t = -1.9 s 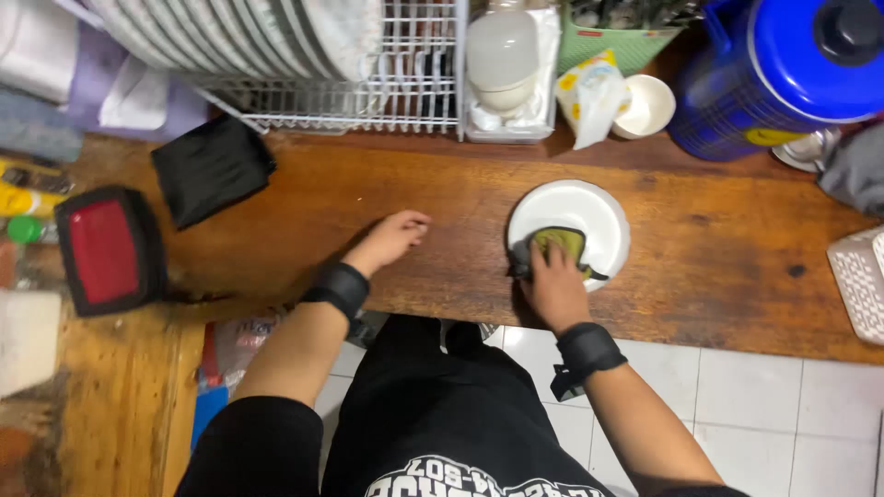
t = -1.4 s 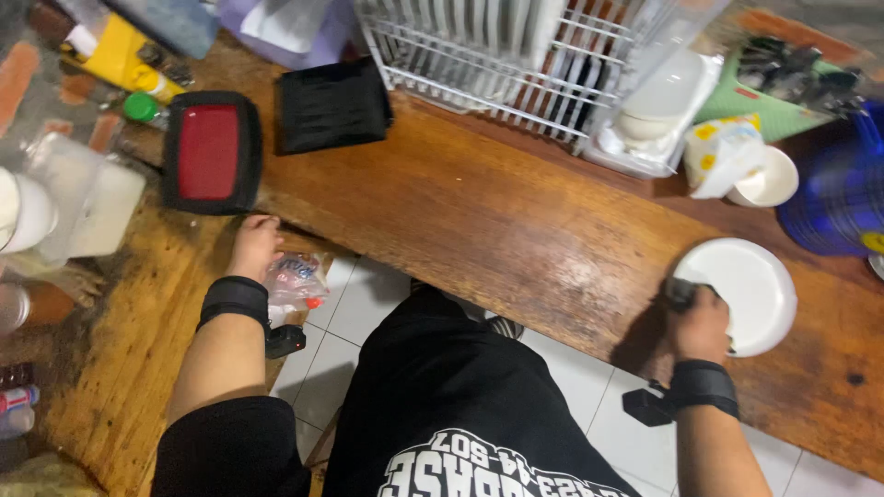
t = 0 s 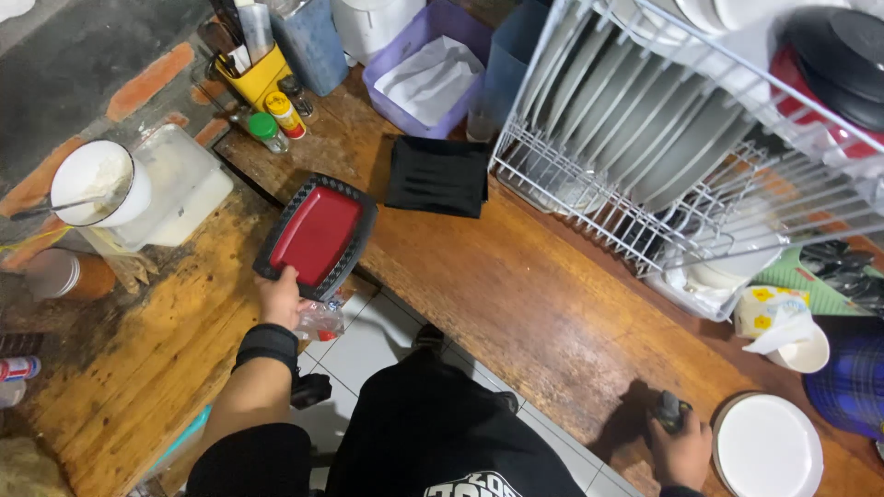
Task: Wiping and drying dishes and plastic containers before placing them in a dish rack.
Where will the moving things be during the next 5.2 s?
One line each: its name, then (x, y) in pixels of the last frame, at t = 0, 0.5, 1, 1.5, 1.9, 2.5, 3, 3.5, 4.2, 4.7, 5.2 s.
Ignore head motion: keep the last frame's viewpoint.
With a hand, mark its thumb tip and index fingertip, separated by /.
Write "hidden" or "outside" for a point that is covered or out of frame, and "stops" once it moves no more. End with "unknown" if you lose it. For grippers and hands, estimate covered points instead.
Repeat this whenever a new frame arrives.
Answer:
green and grey cloth: (668, 410) (699, 432) (749, 495) outside (756, 489) (694, 417) (704, 440) (671, 434) (674, 427) (694, 403) (684, 433)
red and black rectangular dish: (316, 236) (403, 302) (537, 338) (606, 356) (634, 385) (681, 417) (666, 401) (683, 419) (677, 423) (699, 424) (672, 375)
left hand: (293, 270)/(276, 266) (365, 320)/(356, 300) (503, 316)/(501, 295) (575, 321)/(579, 302) (612, 342)/(612, 337) (655, 356)/(655, 358) (644, 341)/(644, 352) (657, 353)/(661, 361) (651, 355)/(653, 353) (651, 354)/(667, 365) (631, 328)/(645, 327)
right hand: (650, 418)/(684, 409) (683, 443)/(711, 433) outside/(757, 493) outside outside/(777, 483) (687, 444)/(697, 407) (715, 472)/(696, 442) (668, 465)/(658, 438) (668, 459)/(673, 424) (690, 420)/(719, 395) (681, 462)/(676, 437)

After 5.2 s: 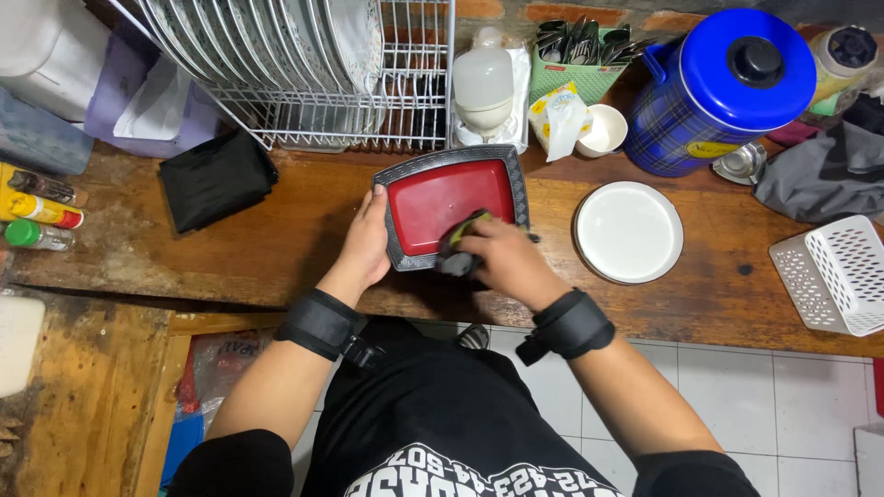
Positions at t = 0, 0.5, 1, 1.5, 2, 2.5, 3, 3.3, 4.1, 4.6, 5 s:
green and grey cloth: (464, 244) (494, 192) (489, 213) (449, 234) (481, 218) (533, 225) (543, 190) (503, 202) (451, 256) (496, 235) (534, 199)
red and black rectangular dish: (450, 207) (471, 249) (456, 234) (491, 217) (496, 198) (466, 222) (469, 234) (468, 230) (442, 175) (429, 182) (465, 235)
left hand: (376, 187)/(399, 180) (415, 200)/(434, 203) (398, 195)/(423, 197) (433, 201)/(451, 192) (443, 202)/(459, 176) (417, 185)/(416, 167) (433, 195)/(445, 200) (454, 205)/(467, 199) (390, 162)/(407, 154) (370, 162)/(384, 151) (426, 189)/(444, 190)
right hand: (477, 269)/(458, 251) (504, 224)/(493, 189) (496, 244)/(485, 217) (461, 259)/(447, 224) (461, 254)/(479, 195) (512, 232)/(504, 201) (518, 205)/(545, 182) (501, 228)/(514, 188) (456, 295)/(433, 268) (495, 268)/(486, 244) (529, 218)/(530, 193)

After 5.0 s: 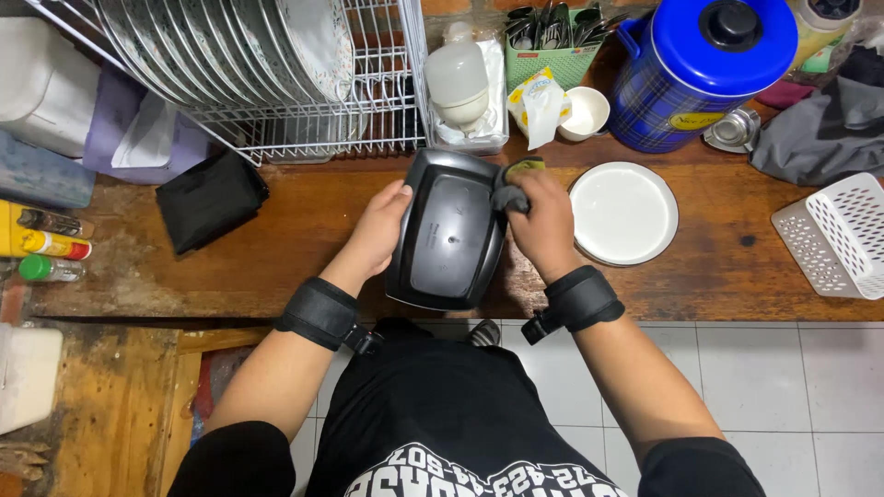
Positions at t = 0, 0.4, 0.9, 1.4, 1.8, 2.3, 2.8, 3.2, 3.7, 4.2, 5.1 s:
green and grey cloth: (514, 188) (471, 184) (438, 258) (474, 202) (463, 228) (456, 239) (452, 238) (448, 238) (447, 242) (445, 246) (457, 194)
red and black rectangular dish: (447, 229) (447, 247) (421, 205) (414, 230) (368, 185) (305, 130) (318, 112) stops
red and black rectangular dish: (441, 235) (441, 235) (441, 235) (441, 235) (441, 235) (441, 235) (441, 235) (441, 235) (446, 230) (447, 221) (482, 183)
left hand: (406, 187)/(426, 186) (429, 207)/(447, 203) (371, 171)/(390, 171) (413, 213)/(417, 205) (357, 206)/(369, 187) (316, 159)/(341, 142) (341, 143)/(341, 121) (344, 147)/(341, 117) (394, 265)/(399, 249) (402, 259)/(411, 246) (429, 180)/(442, 191)
right hand: (511, 207)/(508, 182) (475, 219)/(463, 186) (460, 302)/(421, 273) (489, 230)/(475, 191) (473, 252)/(464, 218) (439, 277)/(448, 235) (433, 277)/(448, 235) (434, 281)/(442, 236) (443, 281)/(438, 247) (448, 272)/(445, 241) (441, 248)/(434, 218)

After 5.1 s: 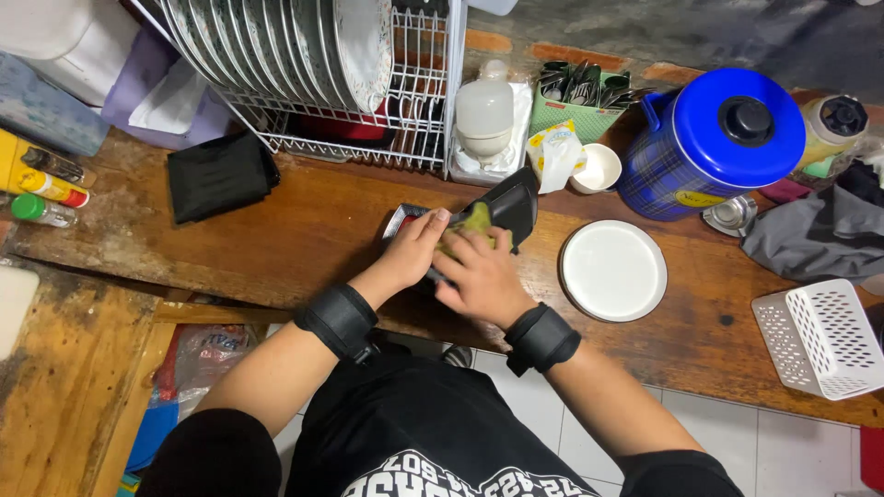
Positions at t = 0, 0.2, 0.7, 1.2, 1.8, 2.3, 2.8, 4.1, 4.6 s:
green and grey cloth: (467, 232) (472, 223) (545, 187) (483, 223) (495, 211) (518, 227) (462, 257) (437, 262) (520, 228)
red and black rectangular dish: (490, 221) (492, 212) (482, 234) (459, 255) (439, 223) (443, 226) (457, 258) (454, 220) (452, 230)
left hand: (441, 212)/(451, 223) (438, 215)/(448, 225) (438, 234)/(440, 240) (433, 234)/(442, 233) (365, 191)/(388, 194) (346, 220)/(370, 203) (439, 275)/(445, 269) (389, 199)/(418, 204) (392, 197)/(423, 212)
right hand: (442, 282)/(440, 251) (445, 277)/(440, 245) (545, 197)/(551, 179) (484, 235)/(492, 214) (493, 222)/(494, 208) (513, 229)/(509, 231) (453, 286)/(461, 266) (428, 297)/(425, 271) (529, 205)/(527, 190)

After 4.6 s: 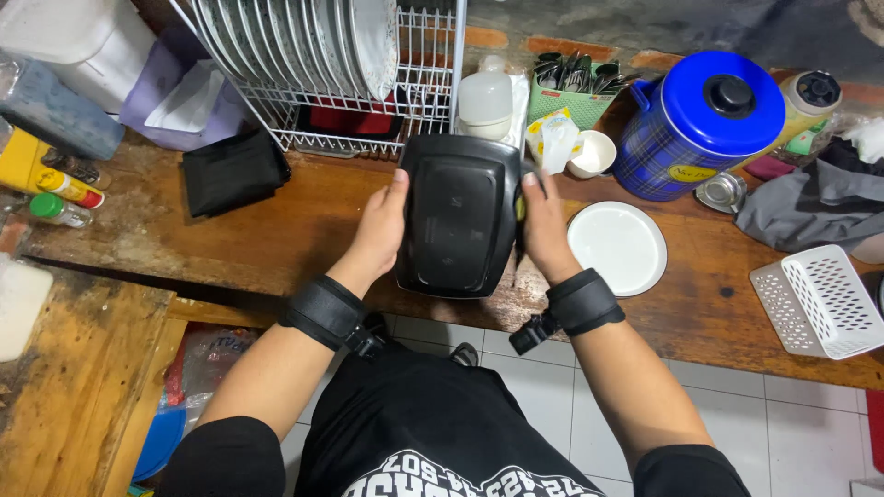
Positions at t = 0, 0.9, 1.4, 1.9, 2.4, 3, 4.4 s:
green and grey cloth: (525, 200) (469, 229) (537, 185) (449, 226) (473, 214) (394, 214) (452, 241)
red and black rectangular dish: (457, 215) (446, 193) (474, 223) (479, 197) (442, 223) (373, 186) (312, 94)
left hand: (402, 173)/(431, 190) (377, 172)/(396, 169) (410, 182)/(437, 193) (409, 180)/(442, 189) (402, 200)/(415, 202) (348, 195)/(361, 191) (330, 124)/(326, 129)
right hand: (532, 176)/(530, 165) (464, 272)/(456, 239) (514, 206)/(524, 174) (440, 259)/(423, 234) (464, 238)/(464, 216) (392, 238)/(386, 221) (446, 252)/(455, 236)

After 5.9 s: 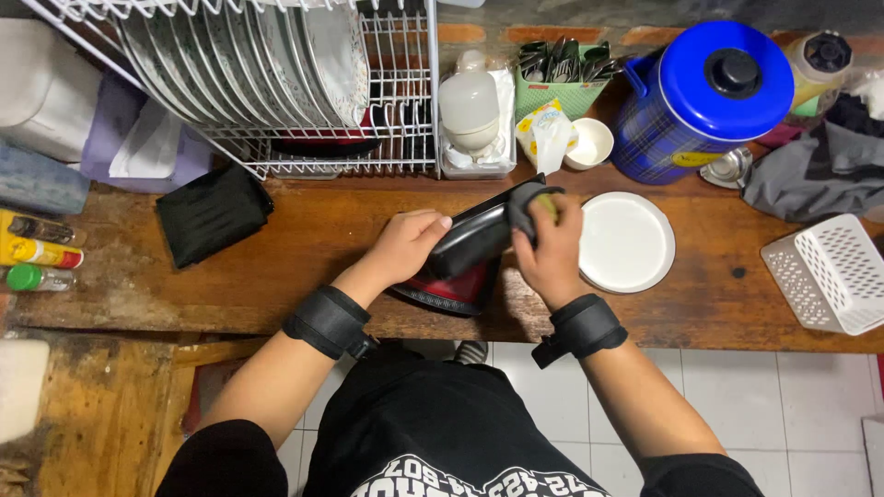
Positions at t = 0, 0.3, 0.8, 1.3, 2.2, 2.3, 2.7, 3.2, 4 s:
green and grey cloth: (532, 208) (463, 242) (525, 176) (499, 221) (534, 199) (534, 209) (505, 272) (488, 253) (535, 185)
red and black rectangular dish: (483, 229) (488, 212) (473, 224) (444, 185) (472, 224) (463, 227) (459, 197) (436, 213) (469, 251)
left hand: (450, 225)/(443, 233) (439, 215)/(445, 238) (440, 242)/(433, 249) (390, 209)/(415, 206) (453, 251)/(458, 256) (434, 246)/(449, 249) (403, 233)/(429, 227) (348, 204)/(411, 197) (404, 229)/(445, 227)
right hand: (521, 227)/(537, 199) (455, 283)/(445, 258) (518, 198)/(523, 170) (502, 240)/(502, 203) (538, 201)/(545, 180) (543, 202)/(541, 196) (509, 240)/(496, 224) (492, 283)/(481, 257) (520, 219)/(533, 176)

